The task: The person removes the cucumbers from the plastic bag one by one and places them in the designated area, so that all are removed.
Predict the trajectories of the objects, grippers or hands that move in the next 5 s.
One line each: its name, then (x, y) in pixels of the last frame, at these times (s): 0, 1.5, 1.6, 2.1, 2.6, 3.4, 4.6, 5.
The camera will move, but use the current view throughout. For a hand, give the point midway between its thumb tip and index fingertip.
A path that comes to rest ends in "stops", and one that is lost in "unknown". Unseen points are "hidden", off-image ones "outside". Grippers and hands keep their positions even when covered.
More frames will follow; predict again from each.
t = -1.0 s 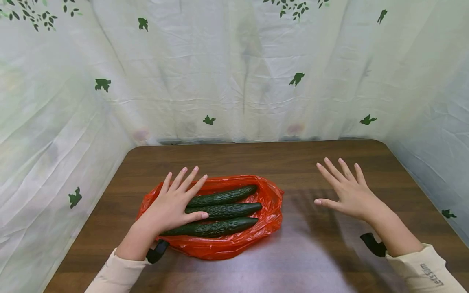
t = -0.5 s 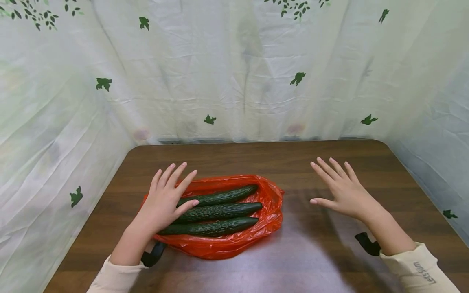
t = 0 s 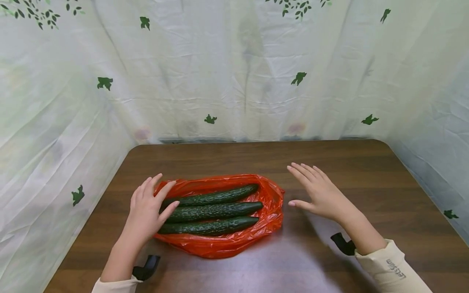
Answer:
green cucumber: (209, 227) (209, 227) (209, 227) (206, 227) (206, 227) (204, 225) (268, 196) (296, 185)
left hand: (170, 194) (146, 206) (145, 206) (144, 208) stops
right hand: (282, 185) (237, 215) (238, 217) (239, 222) (235, 220) (232, 215) (306, 194) (336, 188)

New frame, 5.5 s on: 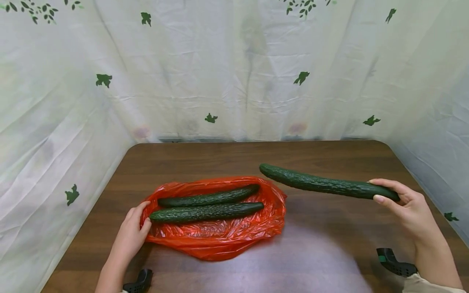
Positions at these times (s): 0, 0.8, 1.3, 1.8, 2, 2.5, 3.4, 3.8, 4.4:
green cucumber: (329, 186) (338, 189) (337, 186) (334, 185) stops
right hand: (366, 189) (367, 191) (366, 183) (362, 180) (361, 180) (360, 184) (361, 175) (344, 169) (290, 176)

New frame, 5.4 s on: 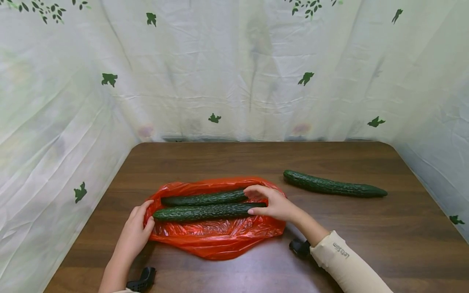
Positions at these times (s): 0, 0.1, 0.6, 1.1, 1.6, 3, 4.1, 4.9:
green cucumber: (210, 212) (210, 212) (209, 212) (209, 212) (210, 211) (223, 205) (295, 191) (343, 197)
right hand: (240, 201) (239, 202) (237, 207) (237, 208) (236, 207) (259, 202) (335, 199) (378, 206)

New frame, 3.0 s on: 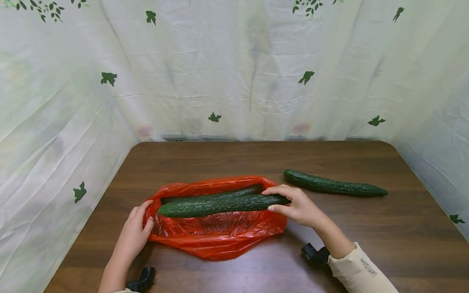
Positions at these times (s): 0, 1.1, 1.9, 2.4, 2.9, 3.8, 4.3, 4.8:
green cucumber: (224, 204) (295, 191) (344, 197) (345, 202) (344, 201) stops
right hand: (260, 202) (336, 199) (379, 206) (375, 207) (372, 205) (370, 204) (377, 194) (370, 189)

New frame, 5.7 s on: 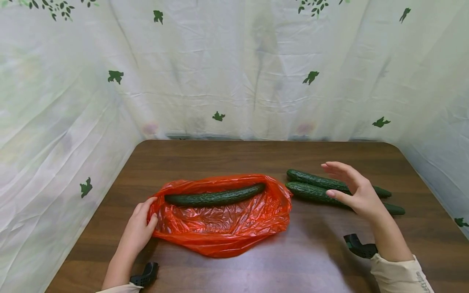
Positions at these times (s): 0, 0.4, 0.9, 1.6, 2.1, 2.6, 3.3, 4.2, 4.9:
green cucumber: (215, 199) (215, 199) (215, 199) (215, 199) (218, 197) (216, 199) (217, 200) (223, 197) (249, 195)
right hand: (320, 179) (282, 181) (250, 187) (245, 187) (244, 189) (242, 193) (241, 193) (256, 191) (286, 193)

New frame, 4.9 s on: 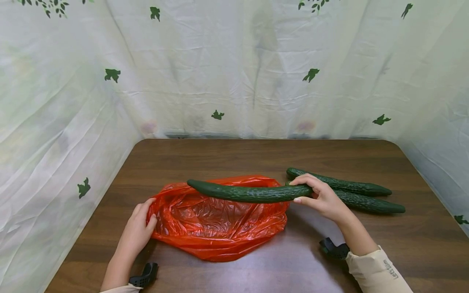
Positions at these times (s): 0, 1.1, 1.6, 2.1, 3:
green cucumber: (249, 195) (315, 203) (342, 214) (355, 220) hidden
right hand: (286, 193) (357, 209) (383, 222) (395, 228) unknown

